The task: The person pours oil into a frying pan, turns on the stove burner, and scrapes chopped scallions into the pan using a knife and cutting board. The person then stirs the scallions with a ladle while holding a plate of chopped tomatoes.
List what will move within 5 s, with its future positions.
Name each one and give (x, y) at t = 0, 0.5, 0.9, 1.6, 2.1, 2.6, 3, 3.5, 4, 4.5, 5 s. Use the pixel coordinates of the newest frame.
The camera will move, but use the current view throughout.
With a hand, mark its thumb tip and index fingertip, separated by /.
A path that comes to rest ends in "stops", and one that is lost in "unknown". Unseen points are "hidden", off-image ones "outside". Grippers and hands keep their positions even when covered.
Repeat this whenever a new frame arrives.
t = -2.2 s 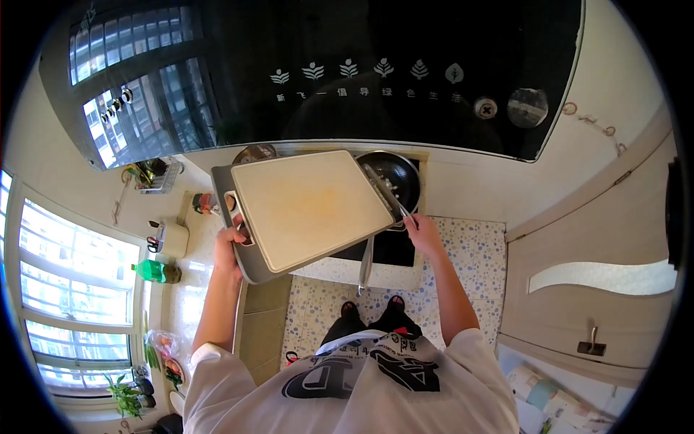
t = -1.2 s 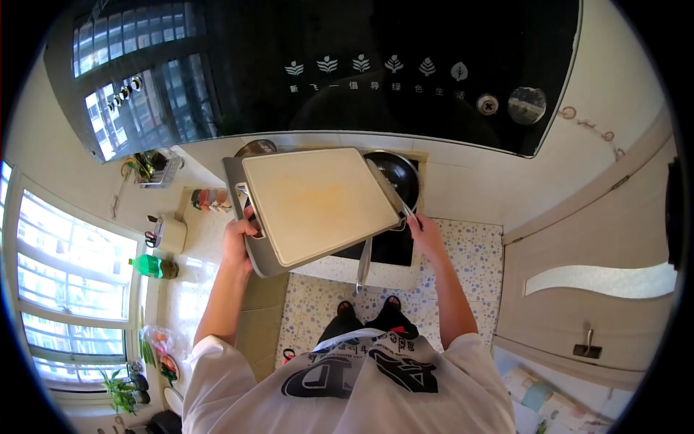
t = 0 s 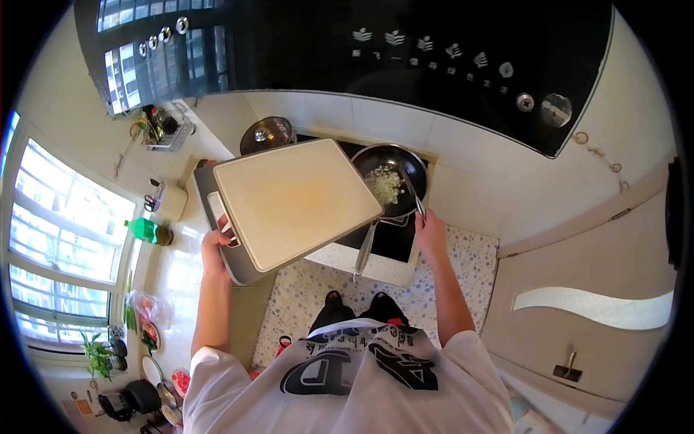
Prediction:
white cutting board with gray rim: (291, 205) (258, 236) (209, 282) (190, 309) (192, 304) (196, 302) (185, 300) stops
kitchen knife with black handle: (411, 187) (372, 188) (248, 252) (187, 294) (189, 295) (190, 297) stops
left hand: (225, 239)/(232, 213) (206, 295)/(207, 268) (184, 343)/(180, 322) (177, 349)/(176, 339) (174, 336)/(176, 334) (178, 337)/(178, 339) (175, 328)/(170, 326) (184, 317)/(175, 314) unknown
right hand: (419, 212)/(423, 219) (391, 214)/(388, 223) (268, 273)/(269, 262) (191, 304)/(192, 296) (193, 309)/(194, 301) (193, 312)/(195, 304) (205, 300)/(207, 296) (195, 272)/(197, 268) (185, 264)/(187, 262) (181, 259)/(179, 257) (180, 259)/(180, 258)

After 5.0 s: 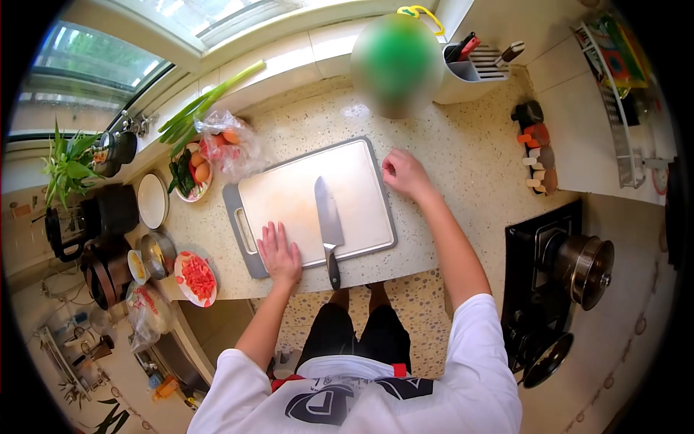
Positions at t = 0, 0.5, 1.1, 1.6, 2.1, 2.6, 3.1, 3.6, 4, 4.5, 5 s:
left hand: (294, 244)/(279, 224) (292, 246)/(278, 226) (292, 247)/(277, 226) (291, 247)/(276, 226) (289, 251)/(275, 230) (398, 315)/(409, 300) (397, 335)/(406, 325) (328, 278)/(326, 260) (293, 245)/(290, 235) (321, 257)/(322, 247) (418, 328)/(425, 322)
right hand: (386, 169)/(388, 167) (388, 153)/(392, 148) (380, 148)/(381, 146) (391, 170)/(394, 167) (497, 305)/(501, 305) (549, 377)/(550, 376) (560, 374)/(562, 375) (424, 262)/(428, 251) (384, 177)/(386, 171) (451, 248)/(454, 247) (548, 376)/(550, 377)

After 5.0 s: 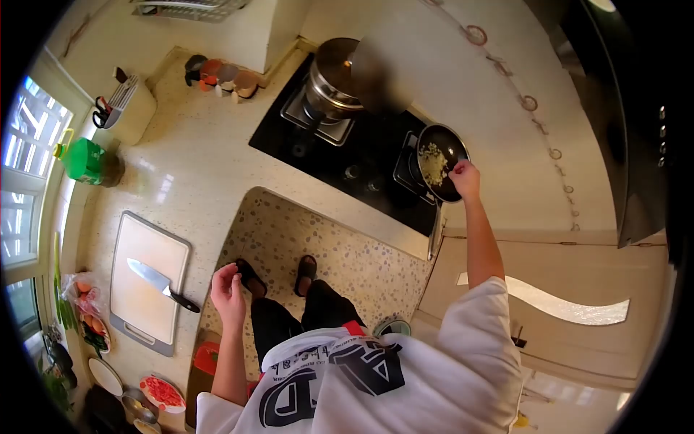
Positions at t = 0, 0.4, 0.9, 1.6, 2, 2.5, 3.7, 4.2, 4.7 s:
kitchen knife with black handle: (159, 282) (159, 282) (159, 282) (160, 283) (149, 285) (145, 295) stops
left hand: (234, 276)/(234, 266) (263, 289)/(261, 280) (265, 310)/(264, 303) (185, 299)/(169, 306) (170, 306)/(159, 308) (184, 352)/(176, 346) outside outside outside
right hand: (451, 172)/(455, 169) (453, 168)/(456, 162) (369, 182)/(382, 183) (348, 221)/(352, 204) (307, 293)/(305, 283) (264, 313)/(269, 308) (220, 421)/(222, 416) (231, 403)/(232, 398) (253, 412)/(253, 407)

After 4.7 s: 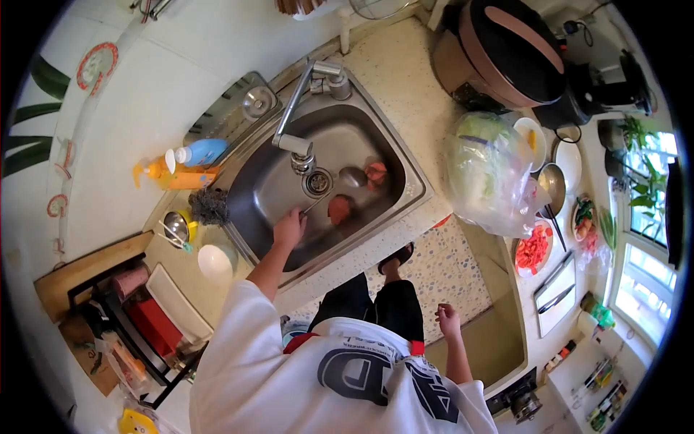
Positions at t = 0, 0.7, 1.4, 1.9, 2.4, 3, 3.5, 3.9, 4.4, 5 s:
metal ladle with wooden handle: (326, 194) (471, 313) (552, 343) (559, 328) (531, 378) outside outside outside outside outside
red-dotted plate of chopped tomatoes: (534, 247) (534, 247) (534, 247) (533, 250) (537, 314) (510, 409) (502, 422) (510, 418) (514, 416) (517, 413)
left hand: (305, 218)/(299, 212) (437, 334)/(432, 344) (528, 283)/(515, 265) (518, 256)/(518, 242) (530, 310)/(535, 299) (513, 410)/(516, 405) (508, 420)/(509, 417) (518, 414)/(518, 411) (521, 412)/(522, 410) (524, 411)/(524, 408)
right hand: (439, 306)/(437, 305) (445, 356)/(438, 353) (521, 363)/(516, 360) (530, 351)/(527, 343) (500, 390)/(501, 383) outside outside outside outside outside

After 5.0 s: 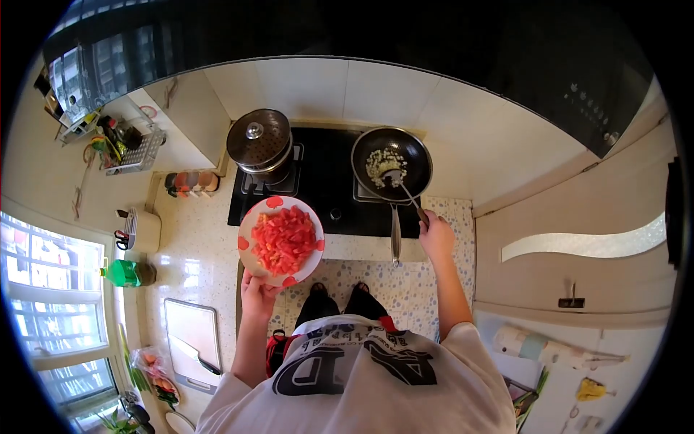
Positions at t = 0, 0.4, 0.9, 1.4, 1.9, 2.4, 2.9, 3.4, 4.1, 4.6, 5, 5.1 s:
metal ladle with wooden handle: (408, 194) (419, 174) (430, 185) (414, 174) (422, 196) (413, 202) (421, 177) (412, 198) (438, 183) (415, 168) (410, 191) (417, 194)
red-dotted plate of chopped tomatoes: (281, 241) (274, 246) (278, 242) (272, 253) (274, 252) (273, 253) (269, 258) (272, 251) (265, 255) stops
left hand: (262, 275)/(261, 259) (257, 279)/(256, 264) (260, 277)/(257, 260) (256, 287)/(253, 268) (256, 284)/(252, 267) (257, 287)/(254, 269) (254, 293)/(250, 275) (254, 284)/(252, 267) (248, 288)/(246, 272) stops
right hand: (423, 223)/(426, 211) (429, 200)/(433, 195) (440, 213)/(442, 211) (422, 196)/(419, 199) (442, 230)/(443, 217) (432, 229)/(432, 214) (435, 203)/(437, 191) (432, 224)/(434, 217) (448, 211)/(446, 210) (427, 191)/(426, 190) (424, 211)/(425, 202) (434, 225)/(434, 211)

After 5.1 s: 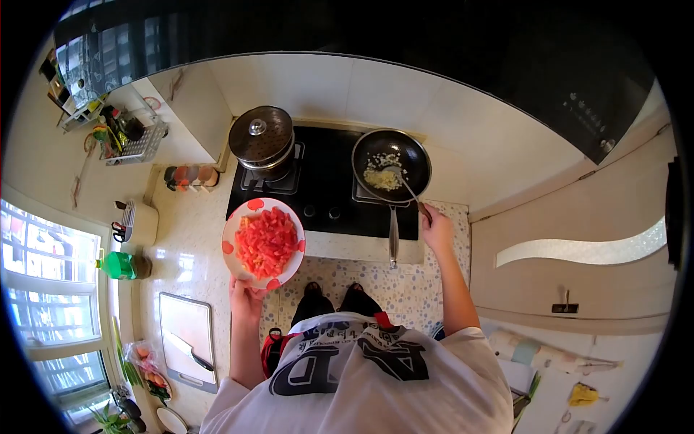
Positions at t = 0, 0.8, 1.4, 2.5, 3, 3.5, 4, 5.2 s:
metal ladle with wooden handle: (409, 189) (412, 187) (400, 183) (401, 184) (399, 184) (406, 187) (402, 193) (411, 205)
right hand: (425, 217)/(425, 205) (426, 210)/(428, 200) (410, 202)/(411, 190) (412, 203)/(413, 189) (407, 200)/(408, 186) (422, 215)/(423, 201) (418, 219)/(418, 205) (430, 229)/(431, 219)

